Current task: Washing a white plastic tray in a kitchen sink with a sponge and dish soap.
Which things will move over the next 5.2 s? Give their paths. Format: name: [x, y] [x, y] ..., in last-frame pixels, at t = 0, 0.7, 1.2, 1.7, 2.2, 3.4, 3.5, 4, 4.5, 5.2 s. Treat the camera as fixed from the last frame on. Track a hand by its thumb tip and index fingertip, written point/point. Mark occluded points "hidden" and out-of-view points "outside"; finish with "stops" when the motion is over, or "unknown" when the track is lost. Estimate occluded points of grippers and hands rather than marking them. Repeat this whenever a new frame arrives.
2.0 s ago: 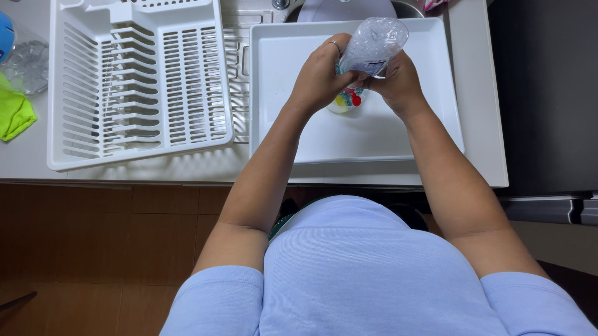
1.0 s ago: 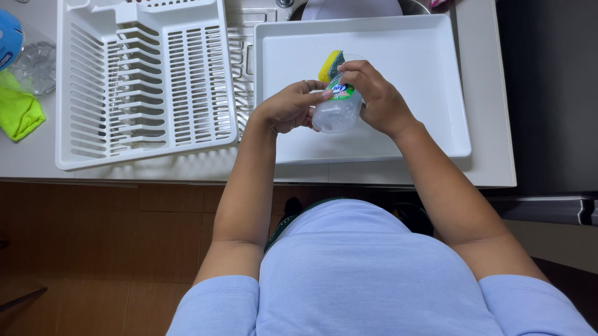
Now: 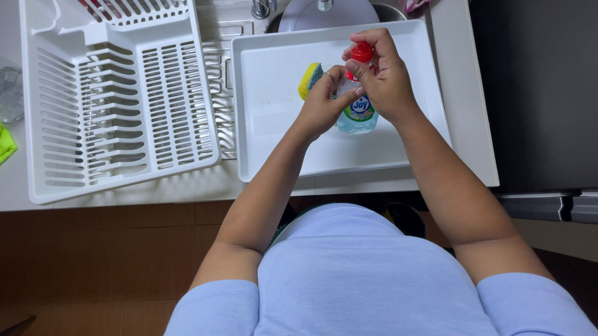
dish soap bottle with red cap: [358, 98] outside outside outside stops
yellow and green sponge: [313, 82] [340, 100] [363, 71] [352, 47] [338, 41] [335, 44] [336, 45] [336, 46] stops
clear plastic cup: hidden [346, 107] [369, 72] [358, 53] [343, 46] [344, 43] [345, 44] [345, 45] [349, 44] [352, 47]
chrome faucet handle: hidden outside outside outside [298, 12] hidden hidden hidden hidden hidden
left hand: [363, 89]/[358, 77] [336, 102]/[318, 91] [356, 73]/[336, 66] [344, 49]/[329, 55] [292, 19]/[279, 9] [300, 26]/[303, 26] [300, 27]/[303, 27] [300, 27]/[303, 30] [299, 29]/[300, 33] [299, 31]/[298, 36]
right hand: [347, 65]/[356, 39] outside outside [374, 37]/[375, 32] [362, 31]/[352, 34] [367, 25]/[350, 36] [367, 25]/[350, 36] [369, 26]/[351, 39] [372, 27]/[354, 39] [371, 33]/[358, 43]

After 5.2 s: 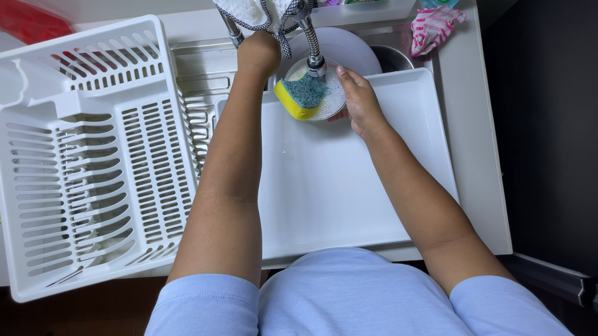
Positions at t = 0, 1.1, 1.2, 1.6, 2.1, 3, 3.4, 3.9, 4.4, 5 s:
yellow and green sponge: [301, 96] [378, 132] [393, 134] [484, 138] [489, 122] [469, 127] [490, 116] [511, 113] [516, 107] [357, 162]
clear plastic cup: [317, 91] [410, 152] [435, 164] [552, 184] [551, 162] [530, 179] stops
left hand: [269, 49]/[270, 53] [329, 112]/[326, 104] [350, 134]/[349, 124] [372, 158]/[373, 141] [362, 163]/[361, 145] [363, 172]/[362, 149] [363, 172]/[363, 149] [362, 171]/[362, 149] [358, 172]/[358, 149] [347, 187]/[337, 138]
right hand: [342, 66]/[331, 71] [408, 115]/[397, 106] [428, 119]/[417, 109] [524, 127]/[515, 115] [526, 112]/[521, 103] [444, 148]/[483, 101] [470, 127]/[486, 101] [492, 115]/[523, 88] [499, 119]/[527, 102] [345, 197]/[345, 146]

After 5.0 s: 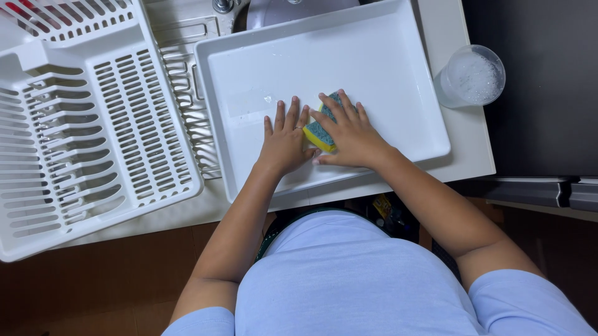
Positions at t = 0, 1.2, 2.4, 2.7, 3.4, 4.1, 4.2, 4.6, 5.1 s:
yellow and green sponge: [324, 124] [339, 124] [333, 117] [322, 123] [287, 79] [325, 34] [304, 46] [310, 53] [254, 158]
clear plastic cup: [470, 77] [461, 25] outside stops
white plastic tray: [320, 98] [320, 98] [320, 98] [320, 98] [314, 113] [313, 112] [315, 114] [302, 135] [290, 150]
left hand: [318, 152]/[305, 104] [333, 158]/[345, 116] [332, 153]/[315, 97] [325, 155]/[299, 104] [330, 167]/[293, 99] [328, 166]/[286, 99] [328, 166]/[286, 98] [309, 161]/[259, 121] [228, 159]/[221, 132]
right hand: [316, 159]/[312, 108] [459, 55]/[456, 56] [333, 111]/[337, 75] [319, 149]/[312, 99] [300, 81]/[288, 64] [322, 51]/[322, 20] [310, 58]/[309, 31] [317, 64]/[316, 46] [268, 175]/[240, 152]

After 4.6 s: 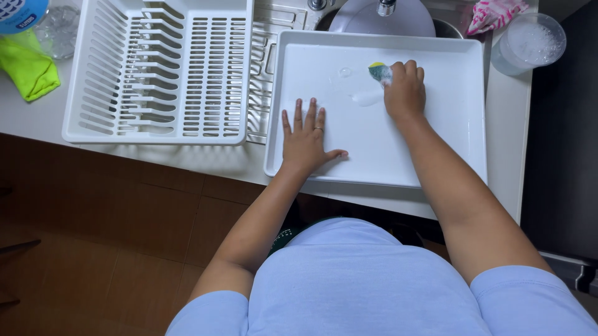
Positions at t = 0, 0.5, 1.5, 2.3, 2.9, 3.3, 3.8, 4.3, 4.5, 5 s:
yellow and green sponge: [384, 73] [302, 134] [300, 130] [294, 69] [321, 133] [347, 117] [452, 131] [449, 153] [465, 117] [383, 70]
white plastic tray: [379, 108] [369, 115] [369, 111] [361, 102] [371, 105] [377, 104] [382, 109] [383, 114] [382, 110] [381, 98]
left hand: [346, 158]/[319, 107] [277, 128]/[283, 103] [277, 121]/[279, 88] [272, 126]/[280, 87] [276, 122]/[278, 90] [279, 122]/[282, 97] [278, 124]/[284, 99] [275, 125]/[284, 99] [275, 125]/[285, 100] [274, 121]/[284, 93]
right hand: [386, 84]/[392, 69] [307, 154]/[293, 124] [304, 142]/[296, 114] [299, 81]/[292, 56] [331, 141]/[320, 119] [345, 130]/[354, 95] [441, 146]/[468, 118] [449, 166]/[458, 151] [459, 134]/[478, 111] [396, 96]/[376, 65]

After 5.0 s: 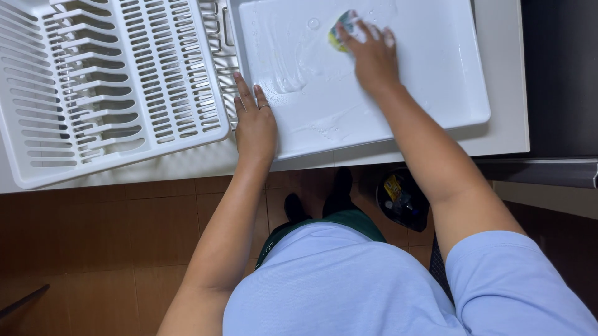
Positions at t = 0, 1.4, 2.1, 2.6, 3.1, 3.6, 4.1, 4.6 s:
yellow and green sponge: [347, 31] [425, 46] [369, 7] [270, 76] [416, 51] [378, 95] [299, 95] [338, 36]
right hand: [368, 54]/[339, 27] [436, 47]/[447, 35] [371, 35]/[370, 2] [282, 91]/[265, 66] [405, 81]/[411, 42] [385, 123]/[370, 90] [312, 122]/[297, 85] [336, 69]/[336, 28]

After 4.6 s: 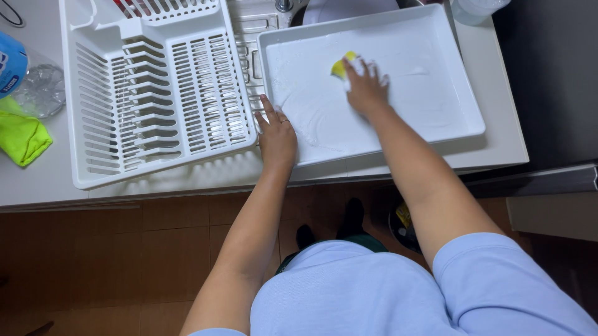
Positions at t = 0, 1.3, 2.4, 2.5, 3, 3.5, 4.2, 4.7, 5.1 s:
yellow and green sponge: [348, 66] [345, 124] [371, 2] outside outside outside outside outside outside
white plastic tray: [367, 84] [368, 95] [428, 31] [425, 31] [421, 29] [427, 28] [388, 37] [385, 27] [373, 14]
left hand: [281, 128]/[275, 110] [320, 160]/[329, 147] [345, 38]/[328, 36] [342, 34]/[326, 32] [337, 24]/[322, 16] [340, 14]/[318, 13] outside outside outside
right hand: [347, 93]/[346, 61] [348, 137]/[346, 119] [355, 37]/outside [358, 35]/outside [354, 26]/outside [358, 13]/outside outside outside outside

